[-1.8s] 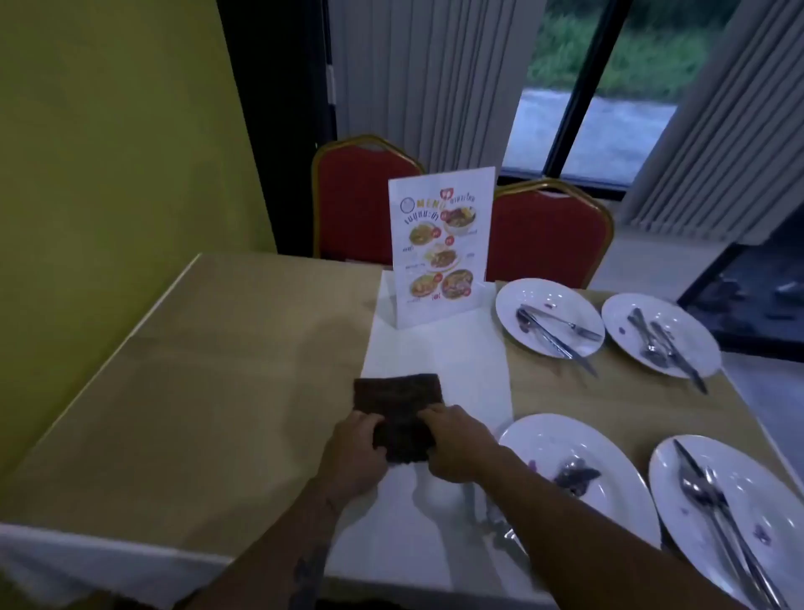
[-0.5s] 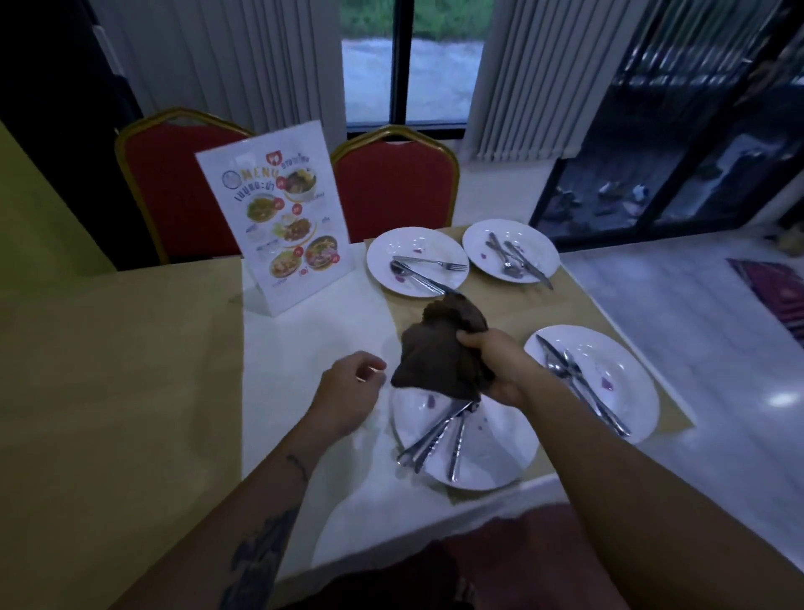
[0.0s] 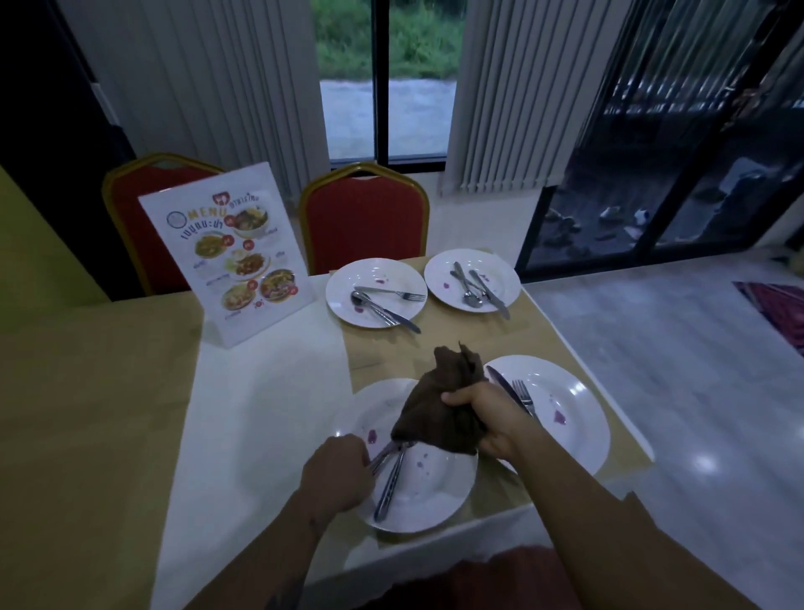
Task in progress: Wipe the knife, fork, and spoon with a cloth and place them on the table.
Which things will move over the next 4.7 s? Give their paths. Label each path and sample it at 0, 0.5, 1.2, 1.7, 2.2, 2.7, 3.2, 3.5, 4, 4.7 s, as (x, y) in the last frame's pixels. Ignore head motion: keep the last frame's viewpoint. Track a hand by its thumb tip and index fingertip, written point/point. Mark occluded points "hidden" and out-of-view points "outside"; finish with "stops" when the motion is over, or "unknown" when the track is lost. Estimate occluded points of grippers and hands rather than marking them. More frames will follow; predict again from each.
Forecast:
dark brown cloth: (441, 402) (441, 395) (272, 358) (252, 348) (252, 363) (237, 365) (258, 375) (272, 391) (264, 384) (277, 337)
steel table knife: (383, 455) (361, 401) (234, 381) (212, 373) (229, 377) (223, 394) (216, 411) (212, 421) (211, 405) (209, 383)
left hand: (362, 464)/(364, 467) (345, 432)/(352, 442) (227, 399)/(233, 407) (215, 396)/(210, 397) (215, 411)/(219, 406) (215, 420)/(217, 415) (211, 429)/(204, 428) (221, 429)/(218, 435) (218, 420)/(218, 428) (207, 407)/(213, 415)
right hand: (441, 406)/(436, 387) (444, 392)/(454, 380) (284, 339)/(272, 333) (252, 337)/(241, 335) (263, 342)/(254, 338) (252, 353)/(261, 322) (269, 339)/(270, 339) (240, 342)/(288, 346) (257, 363)/(269, 347) (288, 313)/(289, 316)

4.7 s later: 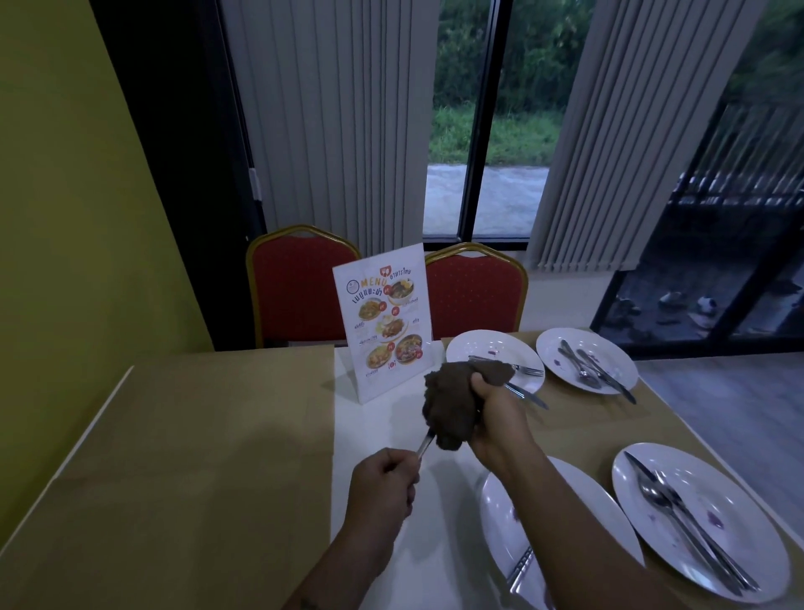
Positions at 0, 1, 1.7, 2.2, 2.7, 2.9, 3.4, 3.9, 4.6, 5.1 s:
dark brown cloth: (455, 401) (403, 444) (351, 542) (364, 567) (375, 560) (407, 542) (581, 489) (637, 512) (546, 472) (434, 522)
steel table knife: (428, 439) (393, 440) (198, 570) outside outside outside (256, 589) stops
steel fork: (520, 570) (520, 570) (520, 570) (520, 570) (520, 570) (520, 570) (520, 570) (563, 532) (561, 516) (445, 503)
left hand: (413, 462)/(422, 470) (366, 378)/(373, 385) (192, 507)/(202, 520) (237, 549)/(225, 567) (246, 544)/(247, 555) (241, 544)/(241, 554) (467, 517)/(467, 519) (529, 548)/(527, 555) (530, 531)/(539, 547) (431, 538)/(430, 558)
right hand: (471, 380)/(463, 381) (391, 429)/(382, 415) (344, 563)/(335, 546) (359, 576)/(345, 563) (376, 552)/(359, 542) (408, 531)/(393, 517) (581, 474)/(554, 470) (653, 513)/(627, 497) (551, 465)/(546, 444) (442, 517)/(423, 481)

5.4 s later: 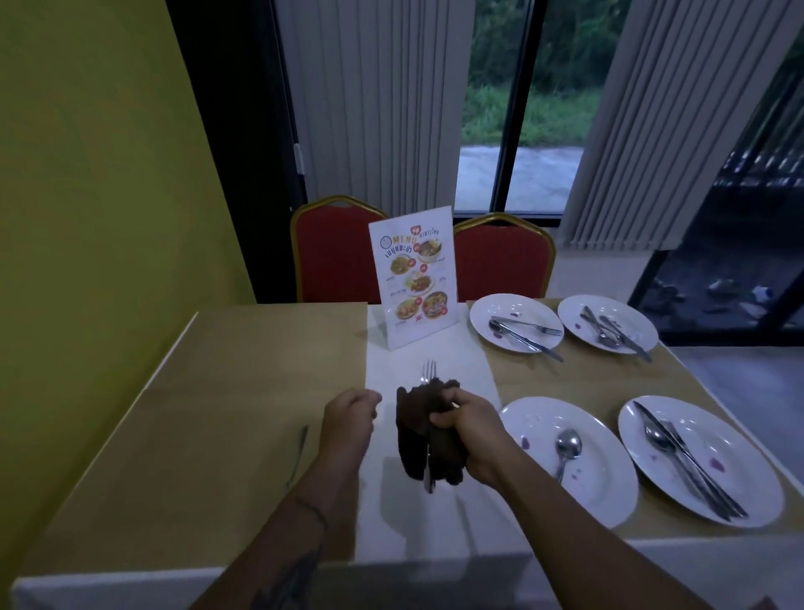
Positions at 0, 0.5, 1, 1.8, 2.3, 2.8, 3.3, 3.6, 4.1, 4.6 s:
dark brown cloth: (428, 431) (407, 460) (408, 495) (430, 499) (463, 485) (588, 444) (639, 462) (600, 427) (561, 373) (440, 428)
steel fork: (428, 424) (394, 406) (316, 502) stops
steel spoon: (565, 457) (565, 457) (565, 457) (565, 457) (565, 457) (565, 457) (582, 450) (597, 444) (518, 396) (436, 410)
left hand: (375, 397)/(383, 408) (380, 394)/(385, 400) (305, 450)/(314, 459) (308, 465)/(306, 468) (319, 471)/(319, 470) (502, 444)/(502, 441) (559, 475)/(562, 474) (587, 456)/(595, 451) (505, 436)/(508, 432) (408, 425)/(408, 436)
right hand: (435, 425)/(423, 403) (412, 450)/(395, 436) (411, 468)/(397, 471) (440, 481)/(430, 470) (472, 474)/(461, 460) (600, 437)/(594, 418) (652, 456)/(635, 431) (606, 422)/(607, 405) (570, 361)/(571, 360) (444, 416)/(446, 394)

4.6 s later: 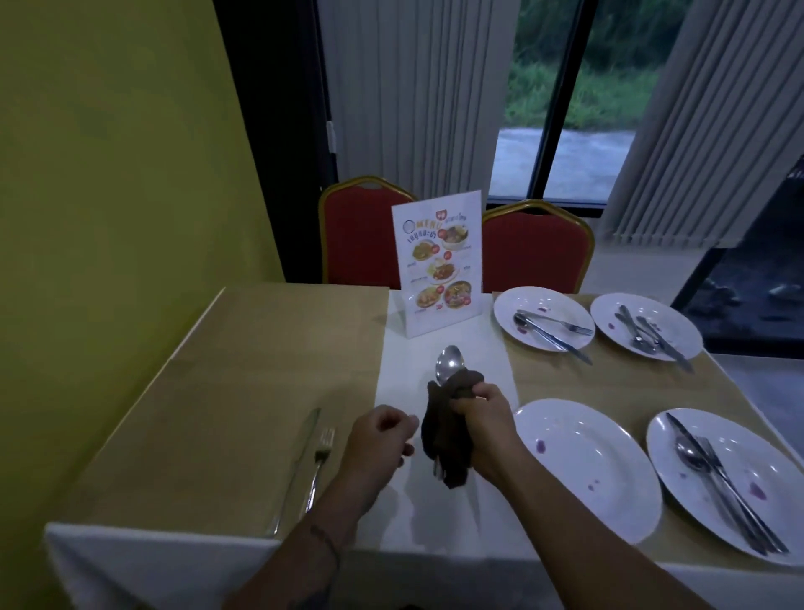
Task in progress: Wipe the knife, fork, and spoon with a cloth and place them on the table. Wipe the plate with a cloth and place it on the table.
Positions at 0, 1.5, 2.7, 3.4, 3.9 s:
dark brown cloth: (448, 424) (441, 491) (591, 451) (537, 383) (487, 356)
steel spoon: (445, 405) (343, 481) stops
white round plate: (584, 469) (584, 469) (588, 473) (574, 441) (511, 408)
left hand: (415, 419)/(414, 430) (342, 451)/(337, 448) (537, 468)/(541, 465) (516, 441)/(529, 412) (458, 408)/(483, 375)
right hand: (453, 413)/(458, 390) (449, 483)/(436, 448) (600, 467)/(581, 447) (542, 420)/(527, 388) (491, 388)/(482, 351)

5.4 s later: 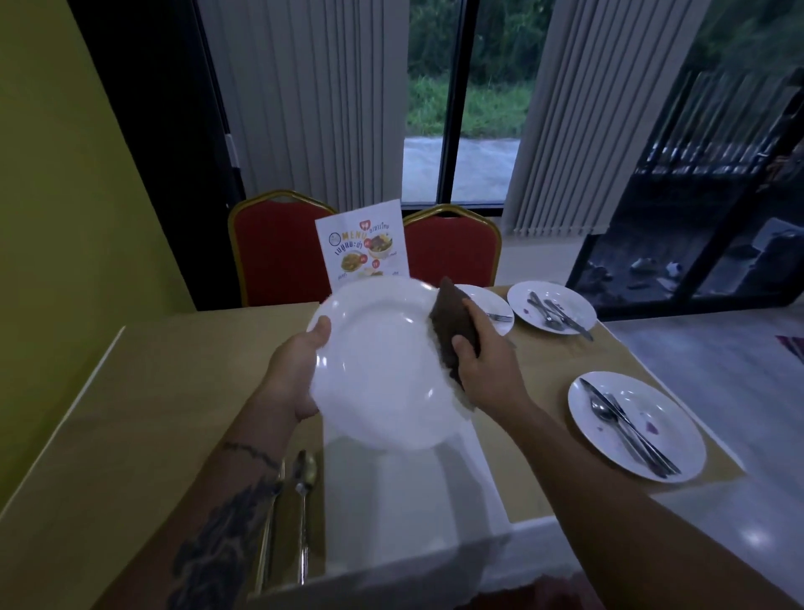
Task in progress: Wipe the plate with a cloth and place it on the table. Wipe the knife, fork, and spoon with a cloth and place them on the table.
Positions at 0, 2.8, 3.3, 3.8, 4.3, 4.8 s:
dark brown cloth: (452, 330) (323, 478) (464, 442) (641, 436) (715, 453) (720, 452)
white round plate: (391, 363) (112, 524) stops
left hand: (332, 319)/(346, 328) (13, 592)/(7, 596) (333, 379)/(345, 377) (559, 396)/(564, 402) (652, 434)/(646, 440) (640, 424)/(625, 427)
right hand: (460, 342)/(465, 300) (341, 467)/(301, 451) (459, 428)/(449, 406) (650, 425)/(630, 412) (722, 439)/(702, 426) (721, 434)/(707, 427)

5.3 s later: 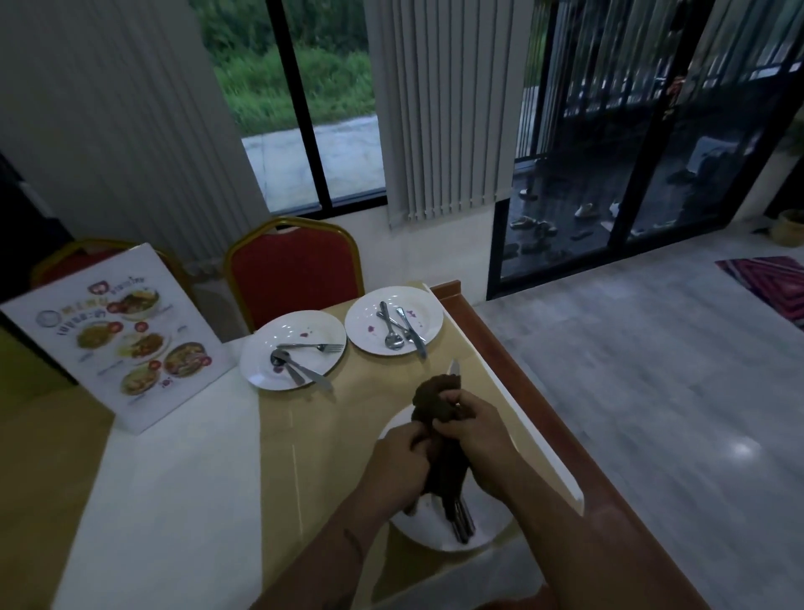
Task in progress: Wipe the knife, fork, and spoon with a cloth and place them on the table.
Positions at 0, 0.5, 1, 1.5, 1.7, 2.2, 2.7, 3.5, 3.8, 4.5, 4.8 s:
dark brown cloth: (442, 430) (374, 414) (156, 487) outside outside (67, 510) (49, 501) (18, 508) (37, 510) (100, 491) (227, 476)
steel table knife: (450, 396) (322, 426) (133, 492) outside outside outside outside outside outside outside outside
left hand: (429, 435)/(440, 450) (315, 450)/(325, 469) (93, 464)/(103, 473) outside outside outside outside outside (5, 462)/(7, 458) (13, 463)/(29, 457) (158, 450)/(168, 440)
right hand: (436, 429)/(427, 408) (380, 400)/(378, 377) (165, 470)/(145, 452) outside outside (79, 489)/(56, 482) (67, 481)/(56, 468) (39, 497)/(5, 493) (54, 499)/(29, 497) (120, 473)/(98, 466) (249, 449)/(226, 434)

